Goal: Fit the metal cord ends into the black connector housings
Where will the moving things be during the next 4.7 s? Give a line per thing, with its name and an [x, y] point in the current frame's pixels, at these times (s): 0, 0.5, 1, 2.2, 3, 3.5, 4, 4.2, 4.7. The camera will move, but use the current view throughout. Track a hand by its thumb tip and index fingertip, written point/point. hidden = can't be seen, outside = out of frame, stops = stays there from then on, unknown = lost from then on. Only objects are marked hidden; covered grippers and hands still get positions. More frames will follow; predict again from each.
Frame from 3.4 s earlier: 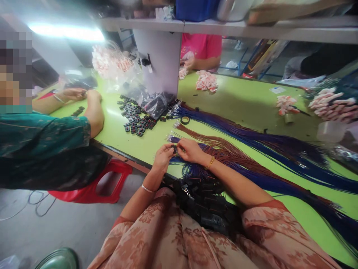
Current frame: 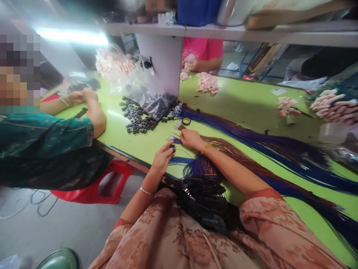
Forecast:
purple cord with metal end: hidden [174, 138] [176, 148] [177, 151] hidden hidden hidden hidden hidden
brown cord with metal end: hidden hidden hidden hidden [183, 128] [176, 141] [177, 149] stops
right hand: [182, 136]/[183, 137] [176, 136]/[176, 138] [177, 150]/[180, 152] [179, 149]/[180, 152] [187, 129]/[187, 130] [178, 143]/[178, 143] [179, 150]/[179, 151] stops

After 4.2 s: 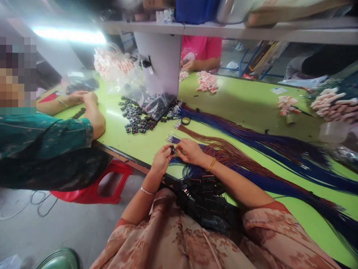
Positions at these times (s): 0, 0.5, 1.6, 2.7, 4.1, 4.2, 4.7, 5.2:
handful of black connector housings: hidden [141, 125] [141, 125] [155, 132] stops
left hand: [172, 149]/[172, 146] [174, 149]/[173, 147] [201, 176]/[202, 162] [157, 143]/[157, 142] [166, 151]/[166, 142] [166, 151]/[166, 141] [168, 151]/[168, 145] [172, 152]/[170, 147]
right hand: [178, 150]/[177, 151] [177, 151]/[177, 152] [170, 162]/[172, 158] [173, 159]/[175, 160] [175, 152]/[176, 153] stops

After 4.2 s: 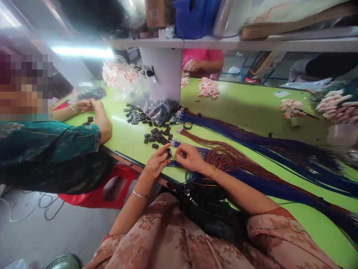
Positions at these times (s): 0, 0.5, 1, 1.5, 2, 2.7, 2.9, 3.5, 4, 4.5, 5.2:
small black connector housing: [169, 152] [170, 155] [174, 156] [175, 150] [175, 151] [176, 153] stops
purple cord with metal end: hidden hidden hidden [182, 145] [183, 146] [181, 150] [181, 151] [180, 154] hidden hidden hidden
left hand: [169, 155]/[169, 145] [170, 155]/[171, 149] [175, 156]/[173, 151] [174, 151]/[174, 146] [175, 151]/[175, 147] [176, 151]/[175, 147] [177, 152]/[176, 147] stops
right hand: [178, 156]/[179, 157] [177, 157]/[177, 159] [178, 158]/[178, 159] [186, 147]/[187, 147] [188, 145]/[188, 145] [183, 153]/[184, 154] [183, 155]/[184, 156] [182, 156]/[182, 156] [184, 146]/[184, 148] [189, 136]/[190, 136] [185, 135]/[185, 135]

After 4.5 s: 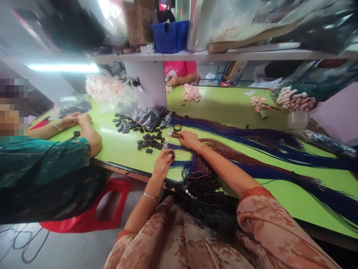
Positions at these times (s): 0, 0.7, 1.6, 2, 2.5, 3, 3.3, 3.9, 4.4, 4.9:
brown cord with metal end: [177, 135] [173, 134] [174, 151] [174, 152] [175, 152] [174, 154] [173, 154] hidden hidden hidden
left hand: [173, 154]/[171, 151] [173, 155]/[170, 152] [172, 154]/[170, 151] [172, 155]/[169, 152] [172, 155]/[169, 151] [173, 156]/[170, 152] [172, 155]/[169, 152] [188, 168]/[191, 161] [161, 155]/[164, 150] [155, 155]/[154, 152]
right hand: [181, 137]/[181, 138] [177, 137]/[177, 137] [176, 153]/[177, 154] [177, 154]/[178, 154] [177, 154]/[178, 154] [176, 155]/[177, 157] [177, 154]/[177, 156] [176, 153]/[177, 155] [174, 160]/[174, 161] [173, 158]/[173, 159]

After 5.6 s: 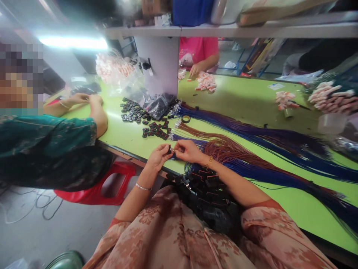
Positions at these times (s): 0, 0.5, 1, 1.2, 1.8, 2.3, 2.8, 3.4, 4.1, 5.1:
small black connector housing: [169, 151] [172, 152] [170, 156] [171, 156] [173, 148] [174, 148] [175, 148] stops
blue cord with metal end: [173, 150] [174, 152] [178, 156] [178, 156] hidden hidden hidden hidden hidden hidden
purple cord with metal end: hidden hidden hidden [177, 140] [177, 142] [177, 146] [178, 149] hidden hidden hidden
right hand: [177, 153]/[177, 153] [177, 153]/[177, 154] [181, 145]/[181, 147] [181, 148]/[181, 148] [180, 144]/[179, 145] [179, 147]/[183, 150] [179, 147]/[183, 151] [181, 140]/[181, 142] [177, 129]/[178, 130] [189, 148]/[189, 150]

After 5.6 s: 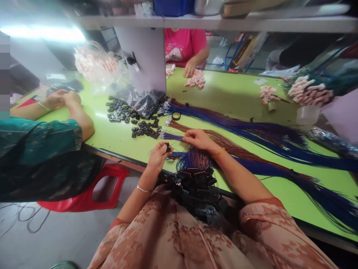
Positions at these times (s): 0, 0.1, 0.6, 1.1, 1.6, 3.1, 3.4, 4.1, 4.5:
brown cord with metal end: hidden hidden hidden hidden [177, 130] [172, 144] [172, 145] [170, 146] [169, 151]
right hand: [182, 140]/[185, 142] [183, 139]/[186, 142] [200, 124]/[200, 121] [182, 152]/[180, 151] [179, 135]/[178, 136] [177, 146]/[177, 147] [176, 145]/[177, 147] [175, 146]/[175, 148] [170, 158]/[168, 155]

